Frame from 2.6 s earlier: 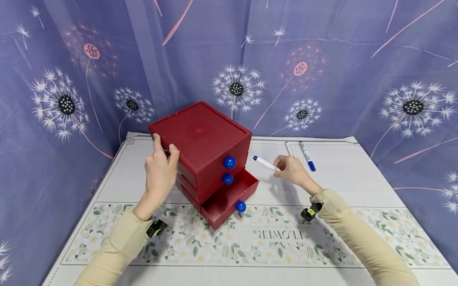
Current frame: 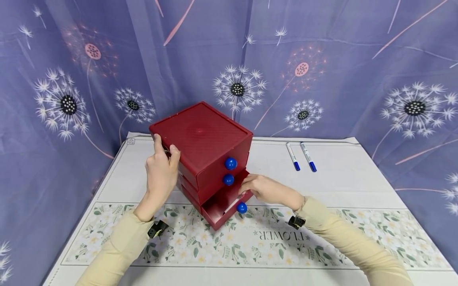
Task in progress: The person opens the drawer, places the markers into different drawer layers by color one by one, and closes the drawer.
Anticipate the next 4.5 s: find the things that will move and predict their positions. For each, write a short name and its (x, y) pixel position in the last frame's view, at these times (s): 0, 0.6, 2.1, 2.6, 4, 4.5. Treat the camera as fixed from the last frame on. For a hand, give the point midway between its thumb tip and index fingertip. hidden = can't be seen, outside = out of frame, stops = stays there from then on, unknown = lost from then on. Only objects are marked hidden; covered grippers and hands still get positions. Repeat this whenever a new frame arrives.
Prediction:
right hand: (246, 192) (244, 192) (276, 165) (285, 159) (298, 162) (297, 165)

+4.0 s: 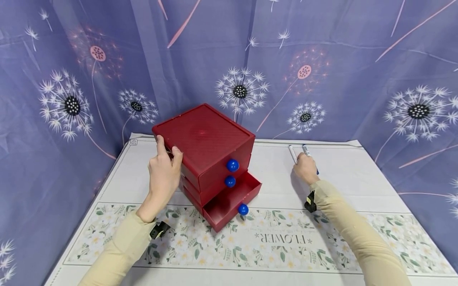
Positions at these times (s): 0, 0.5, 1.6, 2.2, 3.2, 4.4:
slim white marker with blue cap: (294, 156) (295, 158) (288, 161) (284, 163) (277, 166) (262, 172)
right hand: (300, 164) (299, 167) (294, 168) (293, 171) (287, 173) (273, 175)

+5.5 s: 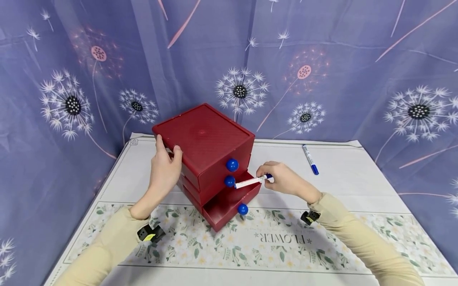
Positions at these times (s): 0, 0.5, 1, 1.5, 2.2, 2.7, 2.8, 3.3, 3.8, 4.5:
slim white marker with blue cap: (253, 181) (245, 191) (238, 200) (236, 205) (232, 208) (232, 208) (232, 208) (232, 208) (232, 208) hidden
right hand: (263, 179) (254, 186) (247, 193) (247, 194) (251, 184) (272, 168) (278, 164) (290, 160) (296, 158) (313, 161)

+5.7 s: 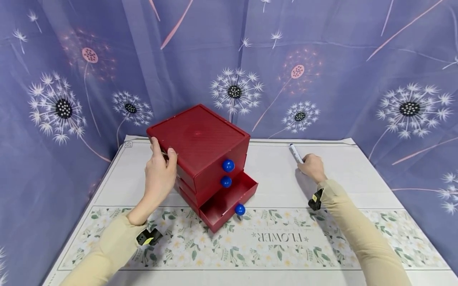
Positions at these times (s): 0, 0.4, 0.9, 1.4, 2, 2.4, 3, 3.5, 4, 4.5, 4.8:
thick white marker with blue cap and printed label: (298, 157) (292, 156) (289, 158) (288, 160) (283, 162) (279, 164) (275, 168) (273, 170) (270, 171) (266, 174) (261, 175)
right hand: (303, 164) (299, 163) (297, 166) (298, 167) (295, 168) (292, 169) (289, 172) (287, 172) (282, 173) (276, 175) (271, 175)

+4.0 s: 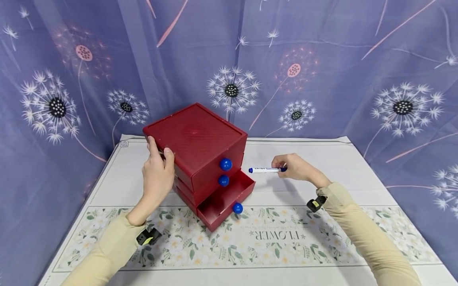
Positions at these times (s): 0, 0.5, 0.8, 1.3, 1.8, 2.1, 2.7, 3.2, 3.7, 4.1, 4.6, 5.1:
thick white marker with blue cap and printed label: (268, 170) (263, 172) (258, 174) (251, 179) (243, 186) (241, 191) (232, 201) (228, 202) (217, 195) stops
right hand: (279, 172) (273, 173) (268, 174) (261, 175) (253, 179) (249, 184) (244, 193) (241, 194) (243, 196) (245, 192) (243, 205) (239, 211)

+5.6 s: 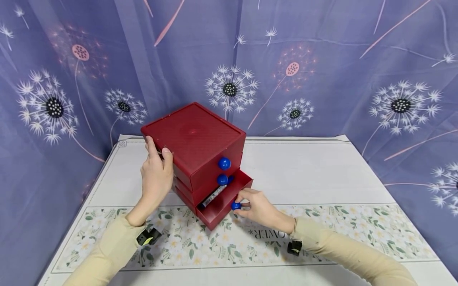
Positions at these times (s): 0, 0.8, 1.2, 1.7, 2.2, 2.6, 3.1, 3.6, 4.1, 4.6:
right hand: (238, 209) (235, 207) (235, 206) (232, 204) (231, 203) (230, 202) (228, 200) (227, 199) (224, 196) unknown

